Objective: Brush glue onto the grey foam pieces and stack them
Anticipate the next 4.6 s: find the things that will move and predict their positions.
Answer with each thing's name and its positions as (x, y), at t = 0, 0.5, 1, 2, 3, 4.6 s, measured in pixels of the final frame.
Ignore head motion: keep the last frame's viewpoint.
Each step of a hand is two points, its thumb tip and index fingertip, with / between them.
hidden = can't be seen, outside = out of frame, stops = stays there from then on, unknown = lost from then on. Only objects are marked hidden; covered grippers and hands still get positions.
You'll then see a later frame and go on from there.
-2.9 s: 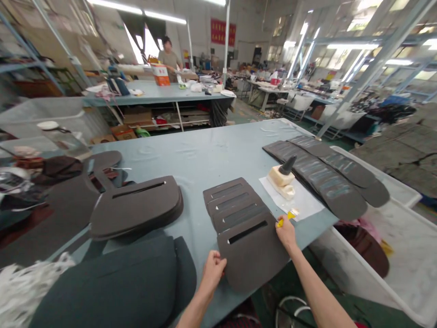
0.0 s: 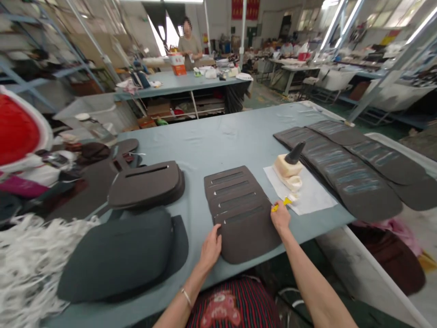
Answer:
yellow glue brush: (282, 204) (284, 202) (283, 204) (283, 203) (271, 191) (266, 180)
left hand: (220, 236)/(220, 225) (218, 236)/(220, 225) (218, 235)/(220, 225) (218, 236)/(219, 225) (219, 220)/(211, 210) (212, 201)/(207, 199)
right hand: (275, 207)/(277, 205) (274, 206)/(276, 205) (274, 207)/(276, 205) (273, 206)/(276, 206) (261, 199)/(265, 195) (257, 187)/(259, 183)

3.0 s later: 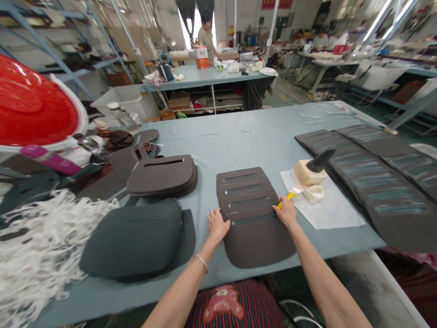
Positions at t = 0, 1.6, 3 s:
yellow glue brush: (287, 199) (282, 186) (266, 155)
grey slotted foam piece: (258, 239) (250, 230) (250, 230)
left hand: (228, 221)/(220, 210) (222, 201)/(218, 198) (223, 171)/(222, 163)
right hand: (274, 206)/(280, 202) (271, 192)/(274, 189) (257, 161)/(258, 158)

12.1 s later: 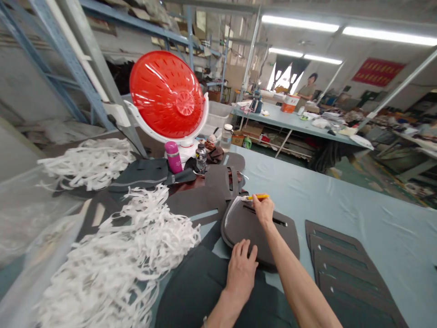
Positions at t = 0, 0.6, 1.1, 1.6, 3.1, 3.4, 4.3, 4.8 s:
yellow glue brush: (255, 198) (331, 268) (252, 259) (278, 234) (336, 306) (335, 273) (332, 278) (330, 281)
grey slotted foam piece: (259, 232) (259, 232) (259, 232) (259, 232) (259, 232) (262, 232) (268, 255) (276, 283)
left hand: (253, 262)/(257, 247) (261, 265)/(264, 252) (239, 222)/(238, 218) (247, 238)/(248, 230) (236, 225)/(239, 223) (271, 236)/(272, 235) unknown
right hand: (257, 195)/(257, 199) (332, 262)/(326, 269) (255, 260)/(252, 259) (278, 233)/(275, 231) (317, 294)/(316, 291) (332, 274)/(326, 264) unknown

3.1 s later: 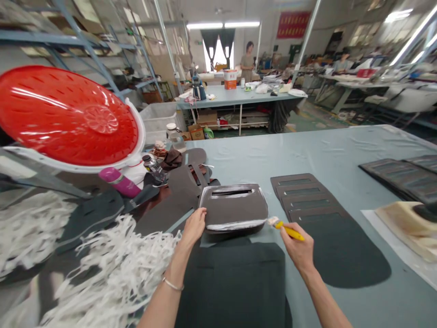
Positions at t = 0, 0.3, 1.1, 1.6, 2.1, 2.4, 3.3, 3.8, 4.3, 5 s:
yellow glue brush: (287, 230) (286, 207) (278, 212) (272, 216) (383, 258) (415, 248) (385, 228) stops
grey slotted foam piece: (234, 207) (233, 205) (234, 222) (235, 240) (309, 266) (352, 268) (344, 253) (344, 255) (347, 256) (352, 257)
left hand: (204, 213)/(208, 210) (236, 206)/(238, 204) unknown
right hand: (273, 229)/(274, 227) (283, 209)/(280, 204) unknown

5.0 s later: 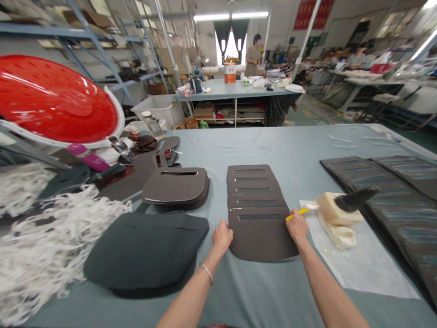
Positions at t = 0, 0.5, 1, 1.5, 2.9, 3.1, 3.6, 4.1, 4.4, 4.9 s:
yellow glue brush: (300, 212) (300, 214) (212, 231) (245, 228) hidden (242, 196) (130, 177) (182, 161) (195, 168) (124, 195)
grey slotted foam piece: (263, 234) (252, 211) stops
dark green fabric piece: (147, 250) (147, 250) (149, 252) (207, 261) (249, 236) stops
left hand: (229, 231)/(227, 226) (190, 240)/(188, 234) (136, 241)/(123, 239) (215, 254)/(222, 231) (206, 231)/(205, 225) (174, 212)/(173, 207) (155, 198)/(155, 191) (151, 198)/(154, 189) (151, 197)/(156, 190) (131, 182)/(139, 179)
right hand: (291, 217)/(291, 215) (289, 222)/(287, 216) (204, 242)/(205, 242) (235, 229)/(238, 229) unknown

